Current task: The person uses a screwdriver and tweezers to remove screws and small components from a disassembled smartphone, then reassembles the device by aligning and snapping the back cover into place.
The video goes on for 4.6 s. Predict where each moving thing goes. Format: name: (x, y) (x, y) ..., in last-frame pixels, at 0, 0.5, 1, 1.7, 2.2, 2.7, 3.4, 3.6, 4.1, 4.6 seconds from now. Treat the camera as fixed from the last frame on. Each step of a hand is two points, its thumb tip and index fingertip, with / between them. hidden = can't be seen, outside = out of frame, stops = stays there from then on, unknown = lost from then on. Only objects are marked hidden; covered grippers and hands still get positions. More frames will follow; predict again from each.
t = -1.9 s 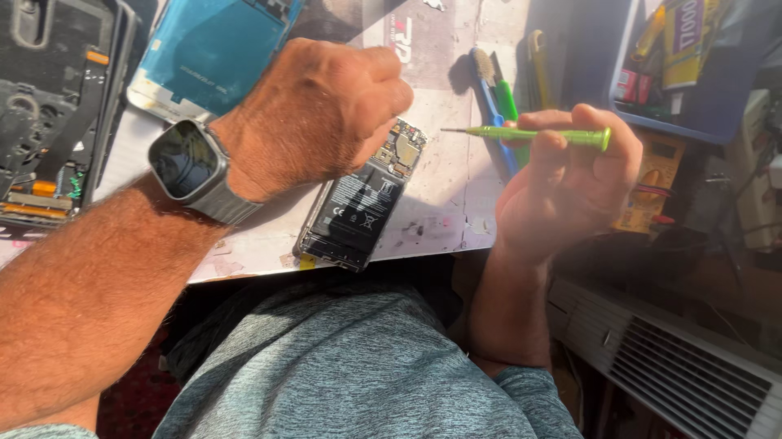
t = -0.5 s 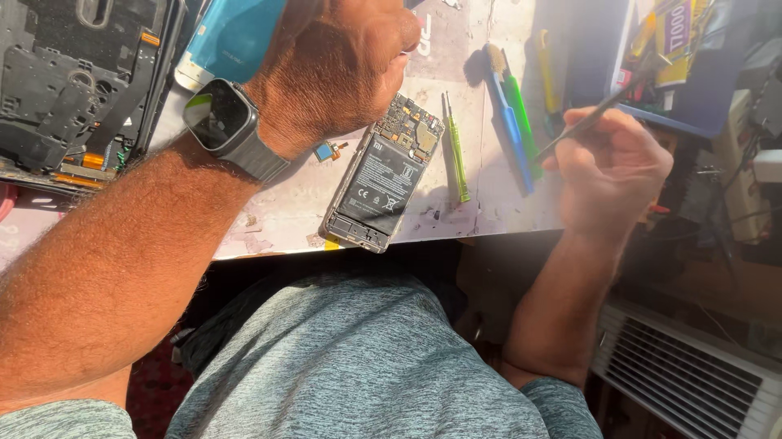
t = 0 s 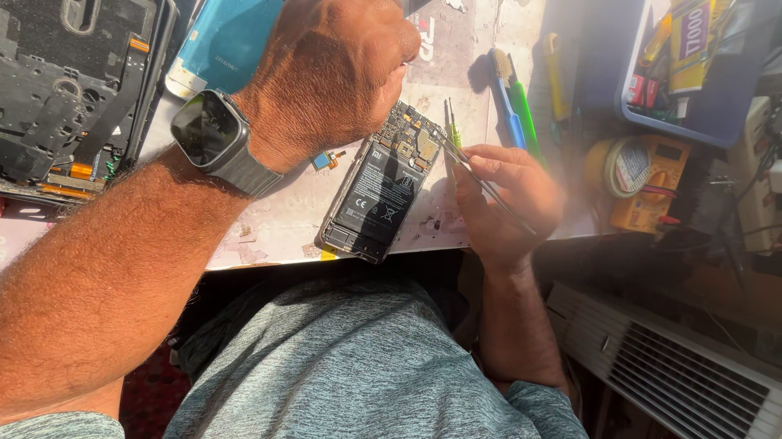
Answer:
metal tweezers: (485, 185) (472, 179) (469, 174) (469, 173) (471, 176) (474, 175) (473, 172) (473, 172) (472, 190) (481, 179)
left hand: (389, 59)/(388, 62) (389, 59)/(392, 59) (391, 60)/(395, 59) (404, 116)/(415, 98) (394, 110)/(404, 109) (397, 114)/(403, 109) (395, 110)/(406, 106) (396, 109)/(406, 105) (397, 121)/(404, 109) (397, 118)/(401, 110)
right hand: (455, 161)/(478, 161) (450, 157)/(466, 160) (449, 157)/(467, 160) (449, 156)/(465, 162) (448, 155)/(465, 162) (442, 147)/(467, 148) (436, 129)/(456, 132) (442, 142)/(461, 146) (445, 159)/(458, 167) (457, 161)/(482, 165)

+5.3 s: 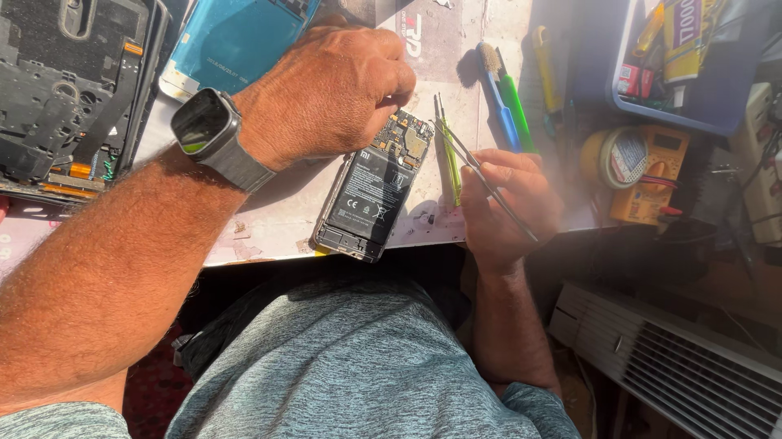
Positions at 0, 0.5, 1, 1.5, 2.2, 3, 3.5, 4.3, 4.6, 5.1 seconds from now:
metal tweezers: (486, 183) (489, 181) (490, 181) (490, 182) (489, 183) (492, 208) (520, 252) (483, 231) stops
opened smartphone with exposed battery: (373, 184) (372, 189) (369, 194) (366, 196) (363, 201) (359, 201) (366, 192) (362, 192) (364, 194) (355, 194)
left hand: (391, 102)/(388, 103) (389, 121)/(382, 111) (378, 117)/(391, 110) (391, 99)/(398, 92) (396, 107)/(399, 85) (409, 117)/(404, 83) (370, 254)/(362, 178) (382, 213)/(341, 117) (381, 207)/(336, 145) (377, 184)/(347, 151)
right hand: (464, 169)/(490, 168) (465, 168)/(491, 166) (464, 167)/(490, 165) (466, 168)/(494, 166) (463, 169)/(491, 167) (467, 189)/(489, 188) (487, 222)/(512, 223) (468, 274)/(486, 194) (471, 229)/(478, 187) (449, 236)/(477, 204)

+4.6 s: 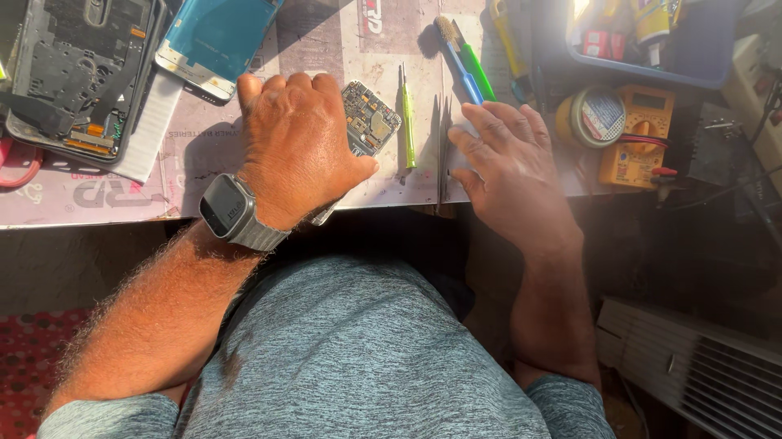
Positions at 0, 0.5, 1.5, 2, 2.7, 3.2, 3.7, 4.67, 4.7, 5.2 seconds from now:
opened smartphone with exposed battery: (352, 146) (341, 142) (340, 199) (340, 206) (340, 202) (343, 200) (354, 160) (124, 99) (122, 101) (146, 105)
left hand: (369, 159)/(324, 104) (360, 133)/(331, 104) (318, 168)/(327, 136) (318, 164)/(330, 140) (322, 167)/(334, 146) (327, 192)/(333, 169) (347, 217)/(295, 121) (195, 149)/(98, 59) (193, 151)/(94, 60) (223, 171)/(128, 80)
right hand: (454, 173)/(454, 130) (423, 166)/(441, 129) (360, 210)/(346, 168) (361, 209)/(347, 169) (360, 208)/(350, 171) (352, 218)/(359, 190) (363, 162)/(358, 129) (362, 157)/(361, 135) (351, 158)/(347, 137) (285, 103)/(293, 100)

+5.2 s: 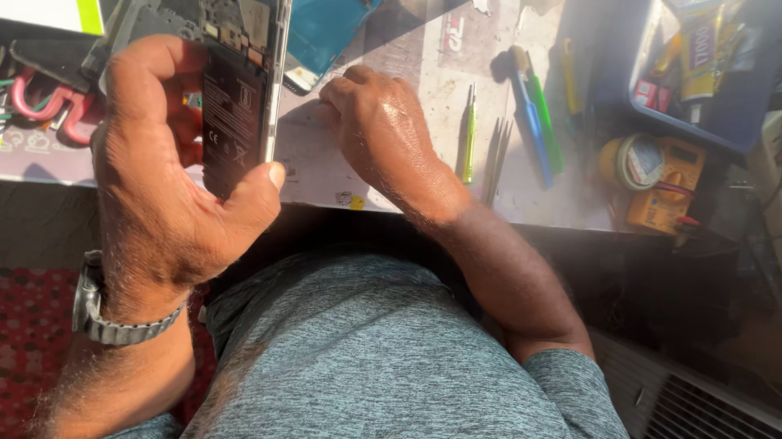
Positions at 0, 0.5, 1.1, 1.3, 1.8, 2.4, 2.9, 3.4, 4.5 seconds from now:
green screwdriver: (470, 134) (470, 134) (452, 143) (486, 140) (516, 147) (484, 141) (492, 129) (501, 142) (507, 144)
opened smartphone with exposed battery: (242, 95) (368, 103) (369, 109) (371, 110) (384, 105) (393, 121) stops
left hand: (278, 165)/(205, 67) (377, 153)/(357, 49) (378, 156)/(350, 87) (382, 157)/(356, 83) (381, 117)/(372, 89) (375, 128)/(376, 123) (394, 141)/(393, 138) (430, 173)/(426, 158) (398, 128)/(382, 125)
right hand: (323, 104)/(331, 101) (444, 154)/(463, 129) (440, 157)/(445, 124) (472, 161)/(471, 132) (492, 153)/(503, 133) (483, 132)/(509, 108) (499, 122)/(528, 101) (526, 130)/(545, 113) (550, 124)/(570, 112)

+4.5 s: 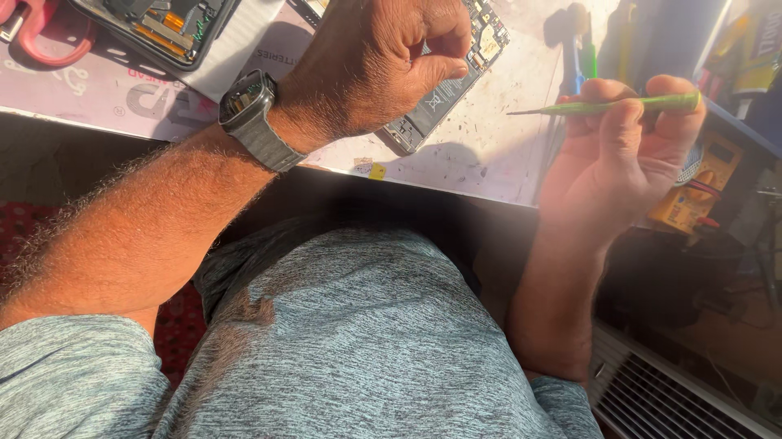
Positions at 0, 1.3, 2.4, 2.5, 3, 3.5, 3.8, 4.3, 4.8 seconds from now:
green screwdriver: (605, 107) (538, 84) (540, 126) (536, 130) (540, 127) (533, 128) (537, 125) (532, 134) (532, 135)
left hand: (461, 71)/(445, 62) (468, 73)/(446, 64) (494, 17)/outside (485, 23)/(485, 8) (452, 50)/(474, 5) (466, 99)/(509, 10) (466, 99)/(495, 23) (458, 93)/(492, 24) (447, 95)/outside
right hand: (630, 103)/(654, 93) (560, 82)/(655, 64) (557, 115)/(605, 96) (552, 120)/(596, 96) (554, 123)/(588, 89) (549, 127)/(581, 90) (552, 122)/(583, 84) (551, 132)/(579, 100) (551, 132)/(578, 102)

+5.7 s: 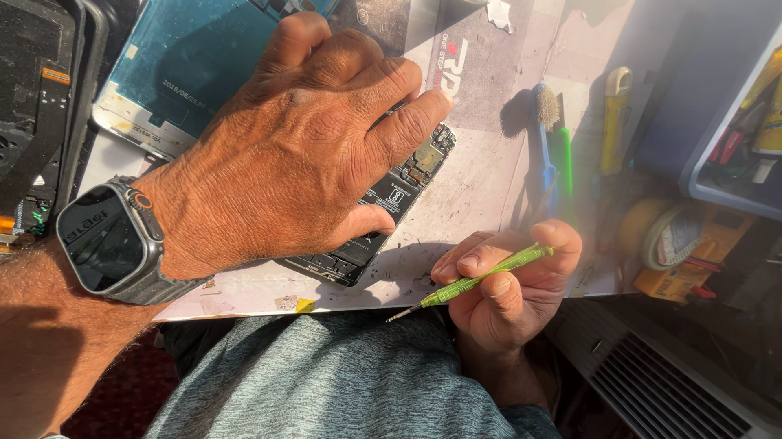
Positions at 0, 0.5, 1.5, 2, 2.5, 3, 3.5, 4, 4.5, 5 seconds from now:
left hand: (382, 231)/(444, 97) (381, 232)/(445, 98) (380, 232)/(445, 97) (383, 230)/(446, 93) (383, 230)/(446, 93) (384, 229)/(445, 93) (384, 231)/(447, 95) (378, 228)/(459, 81) (380, 232)/(453, 85) (378, 233)/(450, 89)

